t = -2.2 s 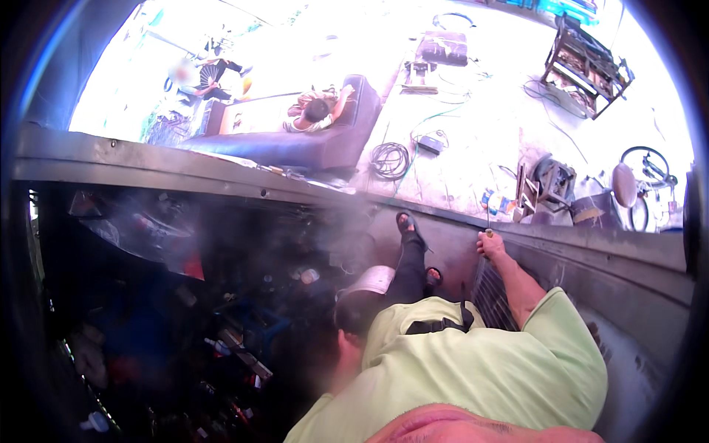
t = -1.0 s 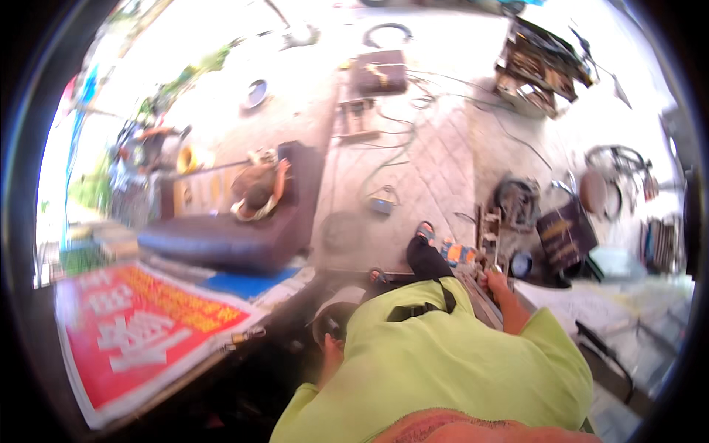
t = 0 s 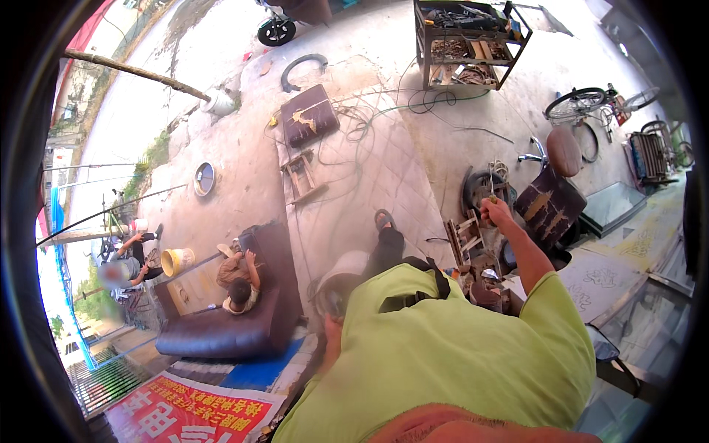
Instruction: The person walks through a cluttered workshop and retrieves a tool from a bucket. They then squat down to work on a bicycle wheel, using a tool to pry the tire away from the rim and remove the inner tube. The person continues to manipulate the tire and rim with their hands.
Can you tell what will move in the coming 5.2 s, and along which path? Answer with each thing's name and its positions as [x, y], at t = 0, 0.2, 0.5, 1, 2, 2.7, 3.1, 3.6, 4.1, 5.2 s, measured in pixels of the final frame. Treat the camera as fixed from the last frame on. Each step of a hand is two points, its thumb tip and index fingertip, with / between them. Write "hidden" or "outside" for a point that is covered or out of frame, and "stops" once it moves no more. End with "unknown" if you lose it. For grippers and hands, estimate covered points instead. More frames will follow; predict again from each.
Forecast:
white plastic tool bucket: [340, 288] [335, 278] [333, 255] [328, 209] [309, 117] [343, 67] [378, 49] [389, 45] stops
yellow-handled screwdriver: [492, 195] [492, 184] [498, 170] [504, 151] [462, 95] [454, 98] [416, 114] [326, 83] [322, 71] [306, 45]
long metal pry bar: hidden hidden hidden hidden hidden hidden [356, 35] [370, 27] [375, 35] [365, 10]
left hand: [329, 312]/[334, 318] [323, 293]/[330, 298] [324, 265]/[329, 271] [315, 218]/[318, 224] [308, 110]/[308, 116] [345, 61]/[339, 65] [375, 44]/[369, 47] [379, 40]/[383, 40] [365, 29]/[364, 29] [353, 3]/[349, 1]
right hand: [484, 199]/[483, 203] [484, 189]/[483, 193] [490, 172]/[490, 177] [494, 154]/[495, 158] [456, 97]/[457, 101] [445, 98]/[445, 102] [410, 112]/[406, 116] [325, 79]/[322, 83] [320, 66]/[316, 69] [308, 40]/[306, 42]

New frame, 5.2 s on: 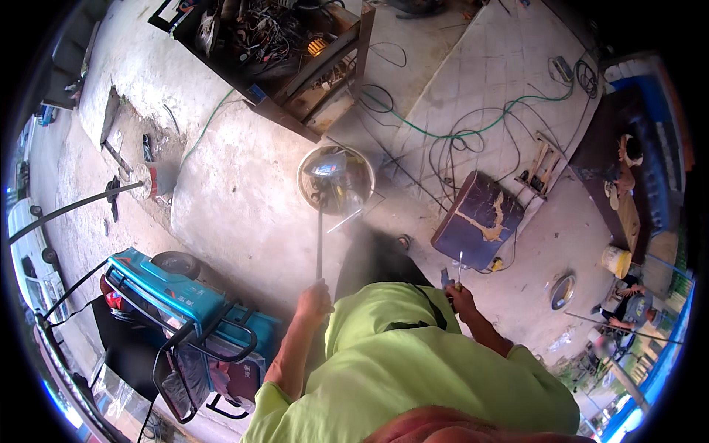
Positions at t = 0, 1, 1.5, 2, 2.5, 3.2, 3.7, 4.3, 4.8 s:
yellow-handled screwdriver: [459, 279] [468, 261] [538, 266] [477, 287] [454, 305] [430, 296] [367, 281] [332, 262] [307, 254]
long metal pry bar: [320, 244] [458, 266] [540, 259] [475, 294] [448, 311] [422, 296] [360, 285] [320, 248] [296, 238]
left hand: [319, 279]/[322, 290] [389, 337]/[387, 330] [318, 290]/[318, 289] [336, 285]/[332, 279] [320, 283]/[319, 288] [272, 299]/[273, 301] [210, 280]/[214, 284] [187, 222]/[190, 226] [177, 187]/[180, 188]
right hand: [449, 286]/[447, 289] [475, 248]/[465, 238] [532, 258]/[529, 254] [471, 296]/[467, 298] [446, 308]/[444, 309] [417, 302]/[416, 302] [357, 295]/[360, 298] [321, 280]/[326, 277] [289, 271]/[293, 272]

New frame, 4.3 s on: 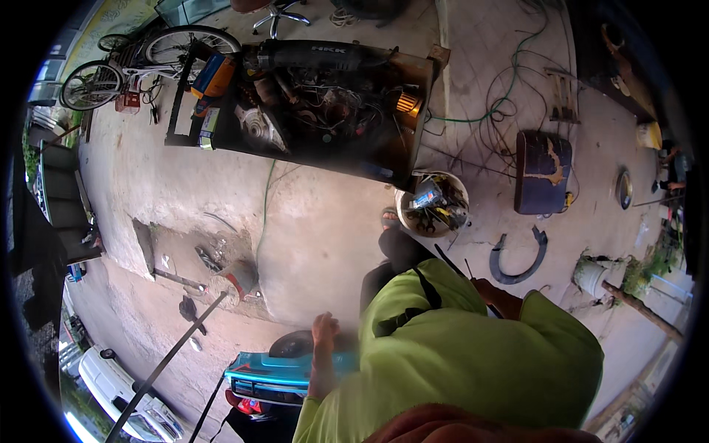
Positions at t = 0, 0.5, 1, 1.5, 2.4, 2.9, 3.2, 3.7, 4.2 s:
yellow-handled screwdriver: [470, 272] [449, 278] [419, 294] [415, 302] hidden hidden hidden hidden hidden
long metal pry bar: [454, 267] [433, 270] [409, 273] [406, 277] [418, 255] [381, 235] hidden hidden hidden
left hand: [330, 313]/[332, 314] [302, 288]/[304, 287] [289, 211]/[293, 208] [397, 157]/[404, 150] [304, 197]/[308, 189] [234, 256]/[233, 251] [188, 245]/[191, 241] [164, 246]/[170, 243] [150, 249]/[155, 249]
right hand: [470, 292]/[470, 288] [443, 301]/[444, 299] [415, 301]/[409, 307] [409, 309]/[402, 316] [429, 277]/[425, 283] [397, 235]/[398, 243] [343, 218]/[350, 226] [265, 173]/[275, 180] [180, 145]/[188, 146]

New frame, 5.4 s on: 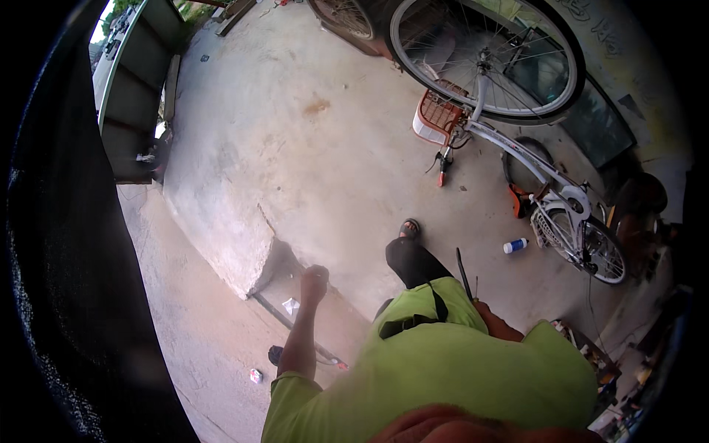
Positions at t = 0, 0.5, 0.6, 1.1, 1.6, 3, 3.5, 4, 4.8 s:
yellow-handled screwdriver: hidden [414, 198] [389, 183] [311, 112] [285, 83] [348, 103] stops
long metal pry bar: [464, 277] [396, 172] [370, 164] [293, 75] [285, 42] [353, 87] stops
thin small valve pin: hidden hidden hidden [267, 26] hidden hidden hidden hidden [335, 37]
small metal valve cap: hidden hidden hidden hidden hidden hidden [359, 52] [346, 41] [334, 41]
left hand: [326, 275]/[329, 276] [279, 248]/[280, 250] [258, 208]/[259, 209] [261, 28]/[263, 27] outside unknown
right hand: [471, 298]/[474, 303] [400, 214]/[403, 217] [375, 200]/[380, 201] [290, 124]/[294, 123] [265, 85]/[271, 89] [349, 89]/[353, 89] [357, 51]/[358, 53] [343, 40]/[344, 41] [330, 41]/[334, 43]

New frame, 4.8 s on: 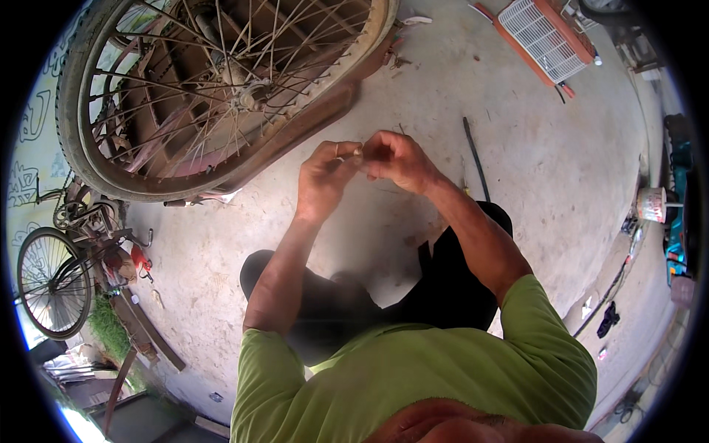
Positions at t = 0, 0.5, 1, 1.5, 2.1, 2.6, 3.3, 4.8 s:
thin small valve pin: [337, 150] [333, 147] [339, 148] [332, 147] [326, 146] [327, 149] [327, 154] [279, 173]
small metal valve cap: [359, 154] [357, 155] [362, 163] [361, 157] [361, 150] [369, 153] [379, 158] [328, 153]
left hand: [356, 160]/[354, 148] [352, 159]/[350, 156] [350, 163]/[352, 158] [346, 158]/[352, 155] [344, 153]/[349, 150] [356, 167]/[363, 156] [321, 153]/[313, 141] [76, 132]/[71, 110]
right hand: [361, 166]/[365, 158] [357, 171]/[359, 164] [354, 170]/[360, 166] [354, 161]/[360, 164] [362, 152]/[356, 159] [370, 145]/[360, 161] [387, 128]/[356, 147] [282, 193]/[283, 191]

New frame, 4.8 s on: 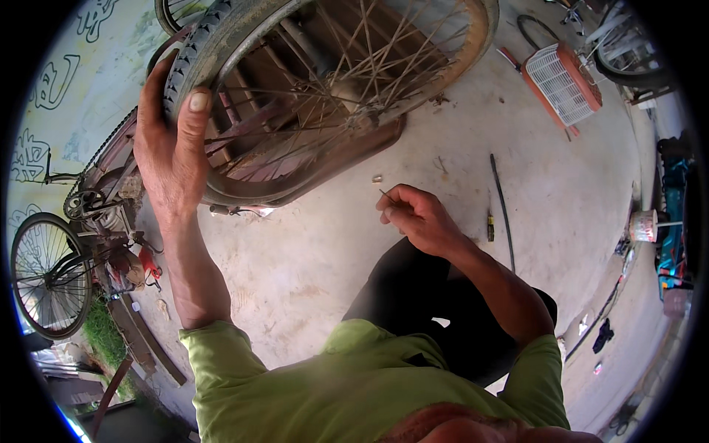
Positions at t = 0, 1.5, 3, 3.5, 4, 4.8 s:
spoked tricycle wheel with dusty tire: [338, 94] [332, 87] [329, 79] stops
left hand: [201, 85]/[167, 61] [183, 97]/[168, 78] [178, 104]/[163, 85] [181, 102]/[165, 82] [173, 106]/[156, 87] [176, 105]/[158, 84]
right hand: [387, 211]/[384, 210] [286, 181]/[284, 179] [281, 178]/[281, 175] [282, 174]/[283, 172] [279, 179]/[281, 179] [278, 180]/[277, 178]

